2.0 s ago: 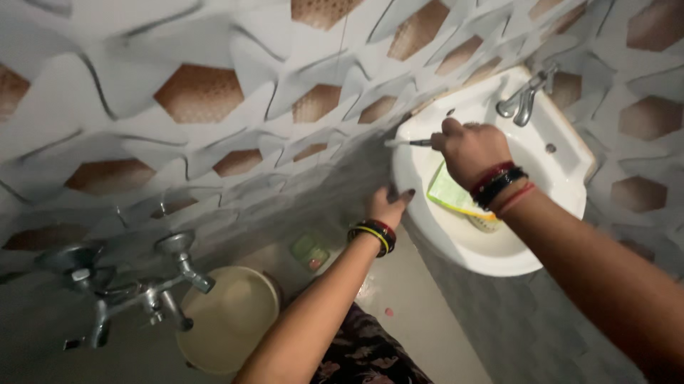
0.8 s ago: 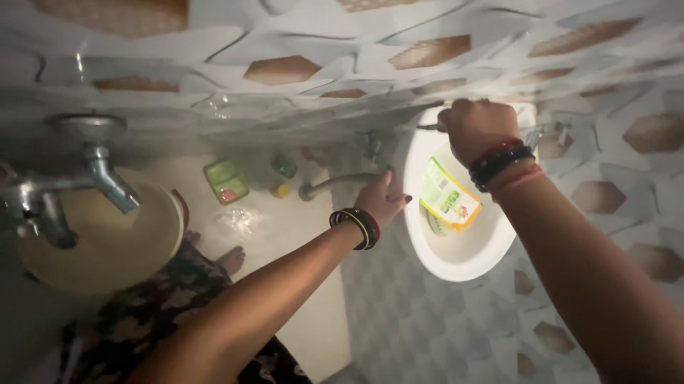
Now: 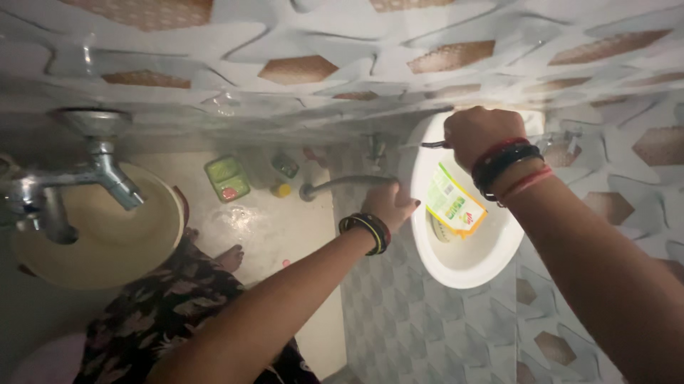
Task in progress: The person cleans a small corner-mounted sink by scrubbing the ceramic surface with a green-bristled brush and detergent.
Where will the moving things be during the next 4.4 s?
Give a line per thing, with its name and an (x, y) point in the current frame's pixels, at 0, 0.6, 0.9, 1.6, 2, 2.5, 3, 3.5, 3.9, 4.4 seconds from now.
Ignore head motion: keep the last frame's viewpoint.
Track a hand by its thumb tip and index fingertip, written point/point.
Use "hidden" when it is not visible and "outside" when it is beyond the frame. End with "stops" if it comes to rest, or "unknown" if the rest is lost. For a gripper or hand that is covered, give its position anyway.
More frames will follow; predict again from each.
toothbrush with dark striped handle: (436, 144) (454, 133) (462, 127) (465, 138) (467, 134) (464, 125) (438, 164) (450, 150) (447, 172) (439, 144)
right hand: (458, 139)/(458, 145) (470, 137)/(467, 136) (474, 132)/(471, 132) (486, 139)/(470, 142) (485, 137)/(478, 139) (478, 129)/(473, 130) (455, 167)/(450, 166) (467, 157)/(461, 155) (469, 175)/(463, 175) (455, 152)/(448, 149)

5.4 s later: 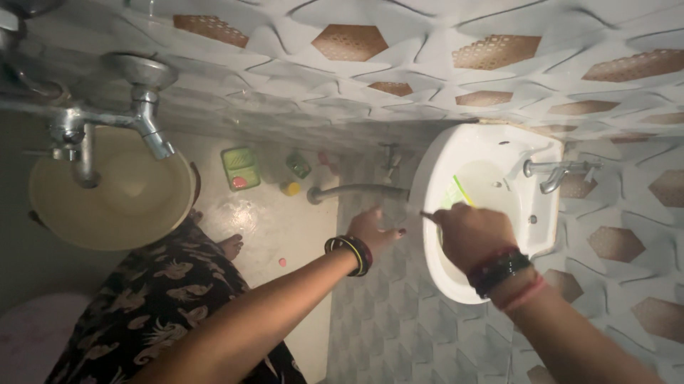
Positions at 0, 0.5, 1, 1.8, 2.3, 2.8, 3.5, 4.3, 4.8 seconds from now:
toothbrush with dark striped handle: (432, 215) (446, 221) (443, 196) (440, 191) (440, 197) (440, 220) (455, 201) (452, 206) (434, 214)
left hand: (404, 233)/(379, 209) (374, 229)/(360, 209) (390, 235)/(374, 209) (403, 241)/(416, 216) (400, 241)/(412, 216) (398, 241)/(416, 217) (398, 241)/(413, 219) (402, 230)/(408, 223) (418, 219)/(407, 208)
right hand: (446, 221)/(440, 222) (466, 228)/(454, 227) (463, 211)/(459, 211) (468, 212)/(461, 207) (469, 219)/(459, 218) (469, 238)/(460, 233) (467, 221)/(462, 220) (469, 231)/(455, 226) (436, 260)/(429, 239)

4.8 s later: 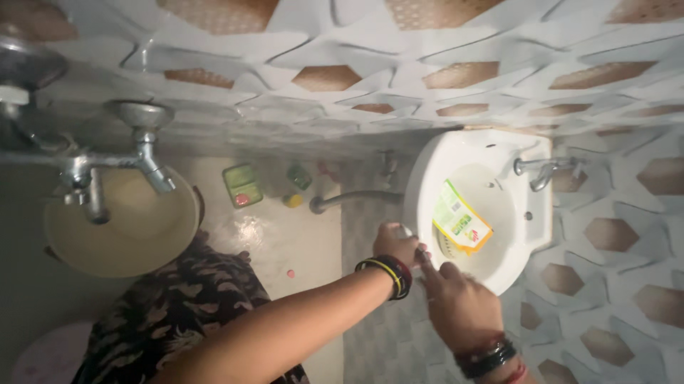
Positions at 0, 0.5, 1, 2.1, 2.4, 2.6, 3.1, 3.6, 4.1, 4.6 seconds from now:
toothbrush with dark striped handle: (422, 256) (443, 266) (456, 272) (531, 212) stops
yellow-green Vim detergent pouch: (461, 220) (461, 220) (458, 232) (477, 244) (541, 268) (507, 260) (487, 271) (512, 269) (516, 292) (486, 289)
green-bristled scrub brush: (447, 244) (458, 261) (465, 274) (445, 239) (451, 240) (458, 245) (443, 240) (428, 235) (441, 253) (443, 247)
left hand: (418, 239)/(406, 228) (451, 252)/(451, 239) (451, 255)/(447, 222) (436, 205)/(458, 215) (444, 209)/(463, 216) (454, 215)/(473, 220) (445, 207)/(461, 216) (431, 205)/(449, 224) (449, 225)/(459, 236) (447, 215)/(455, 225)
right hand: (435, 286)/(428, 263) (454, 266)/(458, 260) (452, 269)/(511, 252) (475, 248)/(485, 254) (551, 267)/(566, 264) (528, 275)/(547, 265) (493, 291)/(537, 253) (504, 279)/(508, 275) (519, 277)/(521, 257) (466, 284)/(484, 278)

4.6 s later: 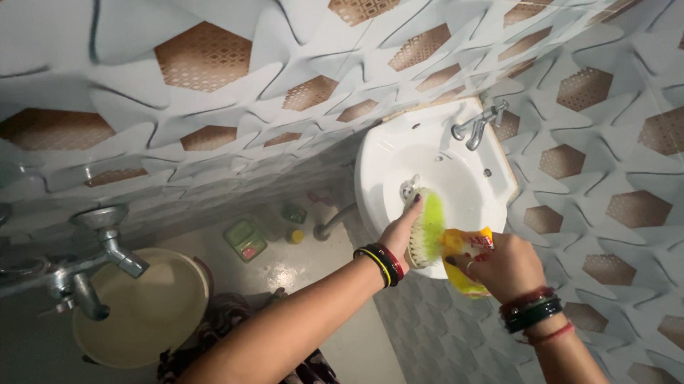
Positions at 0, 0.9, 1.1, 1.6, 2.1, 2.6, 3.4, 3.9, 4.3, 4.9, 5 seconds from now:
yellow-green Vim detergent pouch: (469, 259) (494, 253) (484, 235) (487, 225) (485, 232) (502, 214) (496, 224) (496, 235) (492, 241) (508, 228) (523, 229)
green-bristled scrub brush: (427, 228) (425, 226) (427, 225) (426, 223) (430, 226) (453, 243) (450, 246) (453, 256) (446, 259) (455, 261) (436, 251)
left hand: (417, 198)/(435, 202) (415, 196)/(436, 204) (416, 196)/(437, 203) (416, 194)/(438, 203) (422, 195)/(443, 201) (455, 215)/(477, 220) (449, 219)/(472, 220) (451, 229)/(473, 231) (438, 228)/(462, 224) (450, 232)/(476, 236) (434, 224)/(463, 226)
right hand: (454, 258)/(473, 246) (489, 233)/(472, 217) (481, 214)/(469, 202) (482, 206)/(477, 198) (477, 201)/(485, 198) (505, 214)/(492, 203) (491, 253)/(488, 242) (496, 258)/(492, 250) (496, 258)/(490, 249) (512, 238)/(508, 230) (526, 235)/(524, 227)

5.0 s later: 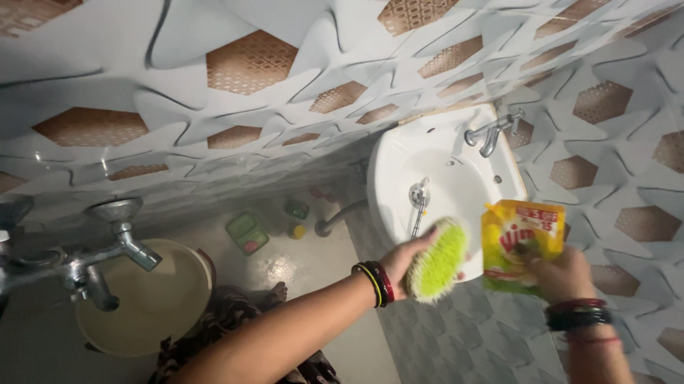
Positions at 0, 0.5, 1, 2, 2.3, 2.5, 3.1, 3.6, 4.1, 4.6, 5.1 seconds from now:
yellow-green Vim detergent pouch: (522, 246) (515, 249) (510, 234) (493, 261) (407, 209) (392, 223) (339, 270) stops
green-bristled scrub brush: (437, 260) (441, 244) (441, 241) (433, 234) (440, 237) (414, 221) (342, 218) (356, 234) (340, 218) (348, 208) (342, 208)
left hand: (438, 233)/(465, 239) (435, 213)/(456, 222) (434, 212)/(456, 220) (417, 205)/(438, 206) (417, 207)/(429, 210) (401, 199)/(392, 200) (350, 245)/(346, 239) (358, 249)/(353, 243) (363, 249)/(364, 244) (372, 259)/(376, 244) (377, 254)/(372, 250)
right hand: (524, 254)/(522, 247) (519, 252)/(525, 235) (521, 231)/(519, 217) (504, 244)/(508, 242) (469, 235)/(438, 225) (444, 216)/(409, 209) (356, 226)/(356, 218) (371, 241)/(365, 225) (359, 217)/(354, 211) (369, 208)/(365, 200) (361, 215)/(360, 203)

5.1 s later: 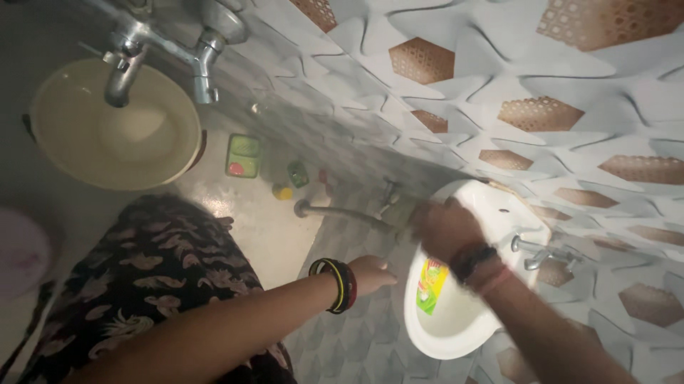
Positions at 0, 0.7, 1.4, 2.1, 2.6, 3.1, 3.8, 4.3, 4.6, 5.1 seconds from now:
green-bristled scrub brush: (406, 218) (451, 177) (403, 251) (401, 244) (404, 257) (387, 275) (379, 274) (381, 283) (376, 282) (403, 319)
left hand: (391, 278)/(383, 270) (353, 250)/(355, 249) (341, 232)/(340, 235) (344, 244)/(340, 237) (397, 255)/(389, 252) (385, 270)/(381, 262) (398, 216)/(378, 194) (405, 219)/(381, 195) (405, 219)/(383, 191) (413, 224)/(411, 189)
right hand: (423, 235)/(426, 224) (441, 207)/(443, 193) (411, 271)/(404, 254) (394, 271)/(394, 255) (392, 284)/(396, 270) (386, 287)/(382, 279) (380, 285)/(379, 279) (388, 293)/(385, 285) (388, 297)/(384, 289) (406, 329)/(403, 324)

